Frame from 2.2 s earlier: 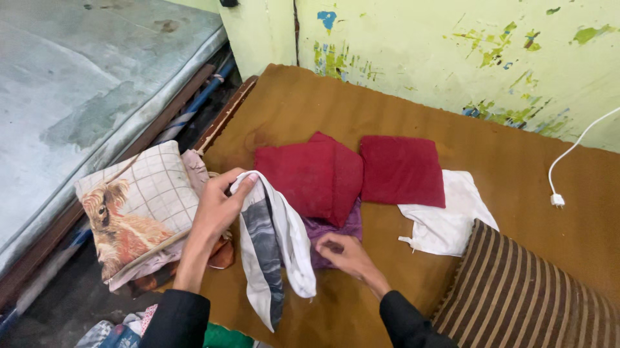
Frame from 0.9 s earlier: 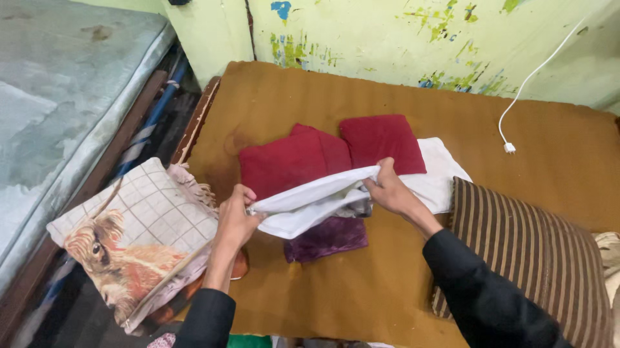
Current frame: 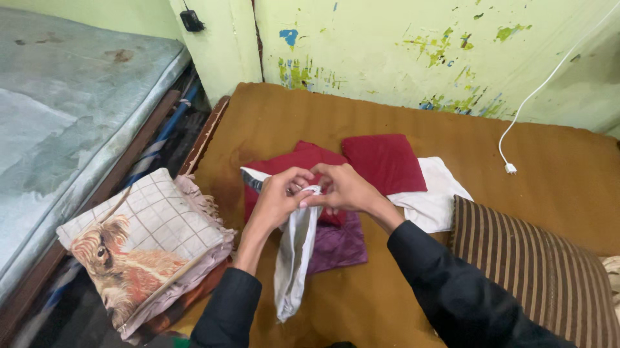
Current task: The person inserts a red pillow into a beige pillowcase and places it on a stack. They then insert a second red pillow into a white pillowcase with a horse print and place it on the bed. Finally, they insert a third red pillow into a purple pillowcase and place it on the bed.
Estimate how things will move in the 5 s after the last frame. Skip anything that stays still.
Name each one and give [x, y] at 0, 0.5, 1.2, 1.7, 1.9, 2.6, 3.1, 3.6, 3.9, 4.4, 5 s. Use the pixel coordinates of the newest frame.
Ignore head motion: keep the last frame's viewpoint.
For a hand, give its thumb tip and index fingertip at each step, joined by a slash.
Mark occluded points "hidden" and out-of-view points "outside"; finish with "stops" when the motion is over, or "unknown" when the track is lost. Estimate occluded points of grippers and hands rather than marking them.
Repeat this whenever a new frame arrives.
white horse-print pillowcase: [295, 242] [328, 219] [319, 210] [322, 258] [328, 281] [326, 276] stops
red pillow: [286, 164] [286, 164] [286, 164] [286, 164] [286, 164] [286, 164] [298, 172] [300, 169] [320, 175] [390, 320] outside
left hand: [312, 193]/[312, 177] [271, 231]/[260, 229] [264, 224]/[264, 216] [272, 318]/[276, 285] [287, 342]/[287, 317] [294, 197]/[280, 193] [286, 184]/[258, 183] [273, 169]/[273, 175] [281, 183]/[283, 178] [329, 300]/[324, 278] outside
right hand: [304, 203]/[310, 176] [373, 151]/[372, 156] [384, 216]/[384, 203] [386, 296]/[382, 264] [392, 316]/[388, 290] [348, 202]/[355, 197] [328, 190]/[343, 194] [330, 167]/[331, 170] [377, 171]/[359, 180] [434, 296]/[413, 285] outside

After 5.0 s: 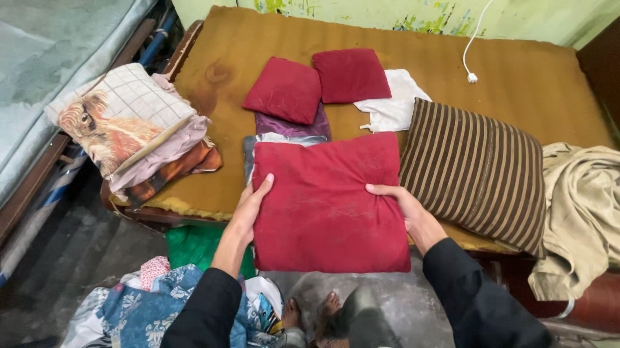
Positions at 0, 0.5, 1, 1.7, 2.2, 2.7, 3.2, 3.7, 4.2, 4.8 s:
white horse-print pillowcase: [271, 141] [271, 141] [271, 141] [281, 168] [289, 179] [288, 175] [293, 155] [285, 161] [289, 171] [289, 184]
red pillow: [329, 205] [365, 262] [350, 253] [342, 258] [313, 264] [308, 253] [318, 240] [314, 247] [320, 238] [324, 229]
left hand: [269, 179]/[274, 173] [283, 232]/[285, 232] [287, 245]/[288, 228] [283, 226]/[278, 224] [289, 205]/[283, 202] [278, 221]/[275, 214] [258, 210]/[255, 202] [252, 199]/[255, 199] [262, 214]/[261, 203] [274, 225]/[273, 213]
right hand: [369, 187]/[357, 186] [390, 240]/[378, 237] [383, 235]/[374, 228] [373, 249]/[366, 237] [325, 245]/[318, 232] [324, 216]/[318, 219] [345, 205]/[337, 205] [302, 252]/[307, 231] [298, 246]/[293, 225] [290, 233]/[286, 222]

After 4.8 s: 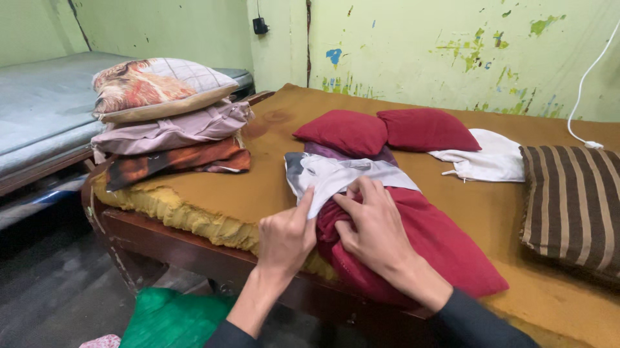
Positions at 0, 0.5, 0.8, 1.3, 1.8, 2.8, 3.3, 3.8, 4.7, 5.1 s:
white horse-print pillowcase: [344, 175] [349, 178] [330, 180] [340, 183] [342, 183] [367, 187] [362, 185] [351, 179] stops
red pillow: [407, 242] [392, 259] [398, 264] [397, 267] [401, 268] [392, 280] [397, 264] [398, 252] [386, 249] [378, 248]
left hand: [311, 214]/[313, 186] [307, 217]/[296, 188] [389, 192]/[383, 182] [441, 176]/[434, 178] [428, 186]/[426, 182] [378, 231]/[384, 201] [298, 213]/[295, 199] [308, 203]/[299, 197] [324, 199]/[321, 196] [317, 195]/[314, 195]
right hand: [340, 226]/[335, 198] [412, 197]/[428, 181] [417, 203]/[419, 209] [426, 194]/[427, 189] [442, 219]/[457, 202] [435, 226]/[462, 210] [335, 334]/[302, 262] [342, 227]/[341, 202] [331, 201]/[328, 195] [333, 202]/[329, 190]

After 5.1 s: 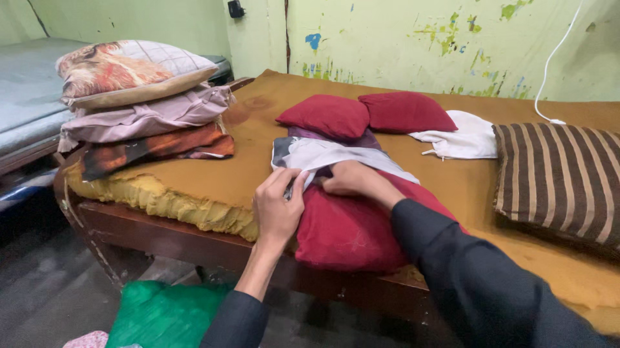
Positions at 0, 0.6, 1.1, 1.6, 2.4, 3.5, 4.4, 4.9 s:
white horse-print pillowcase: [334, 157] [316, 157] [316, 160] [301, 170] [313, 171] [351, 174] [341, 177] [324, 185]
red pillow: [363, 224] [365, 201] [355, 221] [374, 220] [356, 224] [342, 234] [365, 219] hidden
left hand: [304, 174]/[300, 174] [305, 188]/[299, 193] [290, 192]/[276, 202] [379, 169]/[379, 156] [404, 173]/[397, 163] [330, 196]/[317, 167] [285, 198]/[285, 188] [274, 198]/[278, 205]
right hand: [318, 182]/[314, 171] [311, 159]/[314, 155] [399, 183]/[409, 166] [406, 186]/[393, 183] [398, 189]/[393, 188] [415, 215]/[405, 207] [315, 220]/[314, 204] [287, 226]/[282, 205]

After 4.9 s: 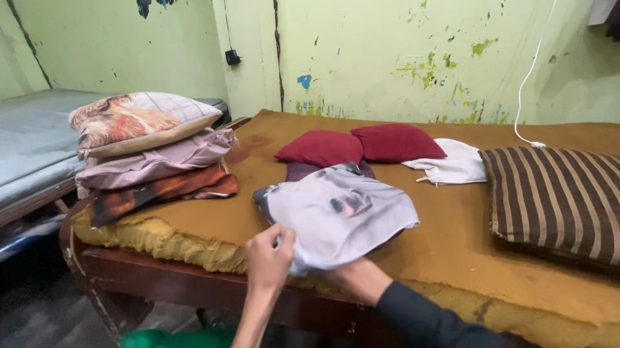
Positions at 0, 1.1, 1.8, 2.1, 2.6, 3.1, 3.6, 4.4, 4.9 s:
white horse-print pillowcase: [337, 215] [351, 218] [345, 204] [363, 217] [363, 219] [364, 197] [352, 176] [361, 212] [360, 180]
red pillow: hidden hidden hidden hidden hidden [369, 232] [355, 173] [351, 157] hidden
left hand: [291, 230]/[295, 237] [285, 166]/[284, 157] [269, 153]/[260, 160] [331, 170]/[321, 165] [371, 194]/[346, 184] [307, 227]/[292, 204] [269, 132]/[262, 141] [280, 138]/[287, 128] [256, 111]/[263, 116]
right hand: [303, 257]/[297, 236] [378, 159]/[367, 172] [394, 134]/[390, 145] [399, 184]/[407, 198] [433, 207]/[435, 205] [439, 210]/[423, 178] [430, 124]/[437, 141] [423, 166]/[405, 153] [432, 108]/[430, 102]

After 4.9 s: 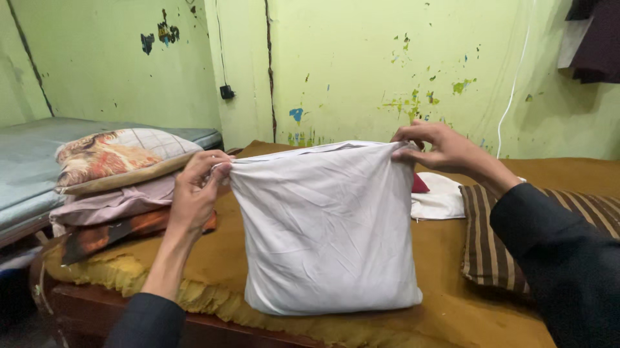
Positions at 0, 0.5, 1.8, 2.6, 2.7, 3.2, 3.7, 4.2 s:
white horse-print pillowcase: [327, 230] [333, 211] [331, 262] [327, 271] [327, 267] [332, 269] [334, 252] [327, 262]
left hand: [225, 164]/[233, 166] [225, 118]/[236, 128] [322, 248]/[304, 212] [309, 226]/[290, 222] [308, 223]/[289, 220] [286, 208]/[276, 220] [264, 180]/[262, 186] [306, 229]/[303, 218]
right hand: [395, 161]/[396, 154] [415, 103]/[413, 108] [349, 233]/[360, 195] [338, 229]/[339, 221] [341, 221]/[344, 215] [355, 209]/[365, 226] [366, 181]/[364, 194] [342, 235]/[341, 217]

